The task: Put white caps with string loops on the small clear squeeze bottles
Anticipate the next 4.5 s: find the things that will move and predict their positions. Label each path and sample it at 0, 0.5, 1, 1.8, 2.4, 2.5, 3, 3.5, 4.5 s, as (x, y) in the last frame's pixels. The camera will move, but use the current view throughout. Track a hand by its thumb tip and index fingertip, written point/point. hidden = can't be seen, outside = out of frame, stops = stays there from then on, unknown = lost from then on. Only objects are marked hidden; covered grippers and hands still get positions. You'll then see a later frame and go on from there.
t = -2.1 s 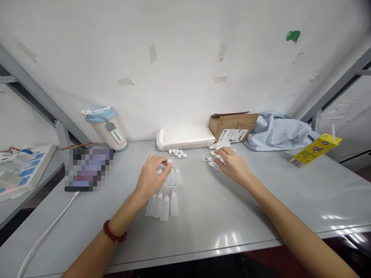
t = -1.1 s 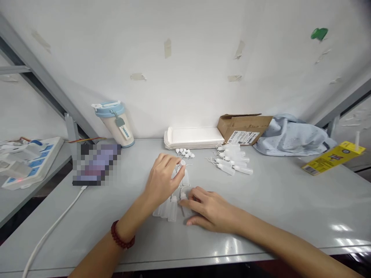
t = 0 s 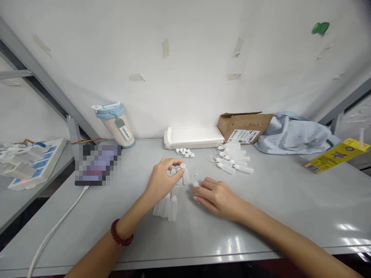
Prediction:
small clear squeeze bottle: (197, 189) (202, 184) (200, 181) (201, 182) (202, 183) (202, 184) (203, 185) (201, 178) (204, 178)
small white cap: (183, 165) (187, 170) (192, 175) (194, 179) (196, 181) (197, 182) (196, 182) (191, 176) (193, 177)
left hand: (183, 169)/(184, 165) (189, 170)/(192, 170) (193, 176)/(198, 174) (195, 179)/(199, 183) (198, 183)/(202, 182) (198, 180)/(202, 186) (199, 185)/(202, 186) (194, 175)/(196, 179) (197, 178)/(197, 187)
right hand: (197, 197)/(196, 195) (202, 189)/(198, 186) (207, 193)/(199, 190) (204, 189)/(204, 189) (205, 183)/(209, 185) (204, 184)/(209, 186) (205, 183)/(210, 186) (201, 187)/(205, 179) (207, 179)/(205, 177)

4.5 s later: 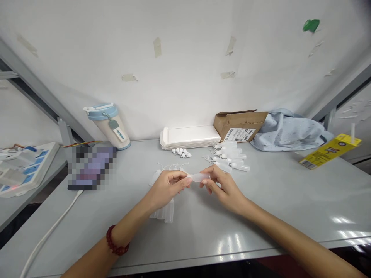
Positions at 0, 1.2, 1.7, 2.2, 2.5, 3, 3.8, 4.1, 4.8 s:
right hand: (203, 179)/(201, 177) (202, 176)/(204, 181) (203, 178)/(202, 177) (201, 180)/(200, 180) (203, 178)/(200, 180) (202, 179)/(200, 178) (204, 171)/(205, 184) (202, 178)/(199, 178) (201, 181)/(202, 183)

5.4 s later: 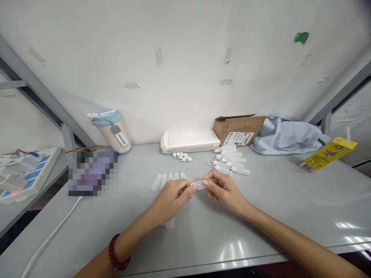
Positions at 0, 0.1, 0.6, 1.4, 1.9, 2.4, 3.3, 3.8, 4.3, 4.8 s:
small clear squeeze bottle: (201, 185) (201, 186) (202, 185) (224, 161) (221, 160) hidden hidden hidden hidden hidden
small clear squeeze bottle: (183, 177) (183, 177) (183, 177) (183, 177) (183, 177) (183, 181) (188, 180) (196, 171) (196, 177) (200, 178)
small white cap: hidden hidden hidden hidden hidden (179, 161) (193, 168) (175, 162) (190, 174) (192, 179)
left hand: (196, 186)/(191, 200) (196, 188)/(191, 202) (195, 190)/(192, 198) (180, 160)/(183, 158) (184, 161)/(183, 167) (182, 161)/(181, 165) (193, 169)/(195, 171) (176, 165)/(174, 164) (190, 176)/(192, 175) (193, 181)/(193, 181)
right hand: (204, 181)/(205, 187) (204, 182)/(206, 188) (204, 178)/(208, 185) (220, 160)/(219, 159) (217, 163)/(215, 157) (186, 190)/(181, 180) (185, 190)/(184, 184) (196, 182)/(192, 177) (203, 187)/(197, 188) (206, 179)/(207, 186)

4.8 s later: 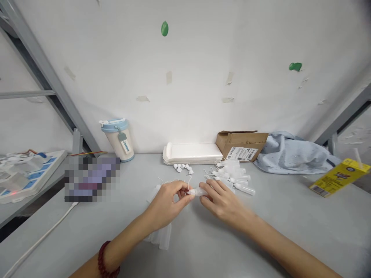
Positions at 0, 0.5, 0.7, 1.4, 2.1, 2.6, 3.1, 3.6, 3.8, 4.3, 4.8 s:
left hand: (193, 194)/(193, 194) (192, 189)/(190, 203) (192, 193)/(193, 195) (195, 191)/(192, 205) (195, 191)/(195, 199) (196, 198)/(192, 208) (192, 189)/(191, 209) (194, 188)/(194, 204) (195, 194)/(195, 204) (196, 194)/(194, 207) (191, 184)/(191, 199)
right hand: (207, 194)/(207, 201) (208, 195)/(203, 203) (209, 196)/(203, 202) (206, 199)/(204, 203) (206, 199)/(203, 201) (205, 200)/(203, 202) (203, 197)/(203, 198) (204, 196)/(203, 198) (203, 195)/(203, 198) (203, 194)/(204, 198) (203, 189)/(200, 186)

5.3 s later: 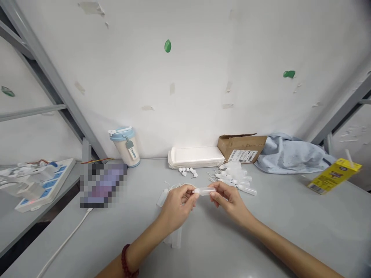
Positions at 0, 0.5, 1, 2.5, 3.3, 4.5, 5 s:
small clear squeeze bottle: (206, 191) (207, 197) (205, 195) (206, 199) (208, 195) (208, 197) hidden
small white cap: (197, 191) (199, 198) (197, 197) (199, 199) (199, 195) (200, 196) hidden
left hand: (199, 193)/(199, 196) (202, 194)/(199, 211) (202, 200)/(195, 209) (203, 201)/(199, 204) (202, 195)/(201, 204) (203, 199)/(201, 204) (180, 182)/(181, 181)
right hand: (210, 191)/(208, 194) (212, 200)/(206, 195) (210, 195)/(207, 197) (211, 196)/(208, 203) (211, 195)/(209, 202) (212, 194)/(211, 201) (245, 172)/(237, 182)

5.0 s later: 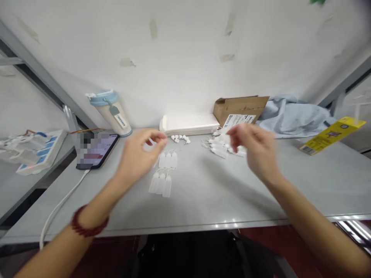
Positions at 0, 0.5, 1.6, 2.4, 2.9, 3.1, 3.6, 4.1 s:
small clear squeeze bottle: (174, 161) (174, 161) (174, 161) (174, 161) (173, 162) (178, 160) (185, 151) (181, 154)
small white cap: hidden hidden (188, 141) (164, 143) (164, 144) (167, 145) (170, 148) (172, 149)
left hand: (165, 142)/(167, 141) (164, 170)/(166, 171) (187, 142)/(188, 141) (164, 144)/(166, 143) (166, 146)/(168, 143) (167, 147)/(170, 145) (170, 149)/(173, 148) (173, 149)/(178, 147)
right hand: (232, 126)/(223, 138) outside/(190, 276) (218, 134)/(219, 134) (180, 164)/(175, 161) (182, 160)/(173, 161) (178, 160)/(175, 161) (182, 161)/(184, 157) (183, 163)/(180, 162)

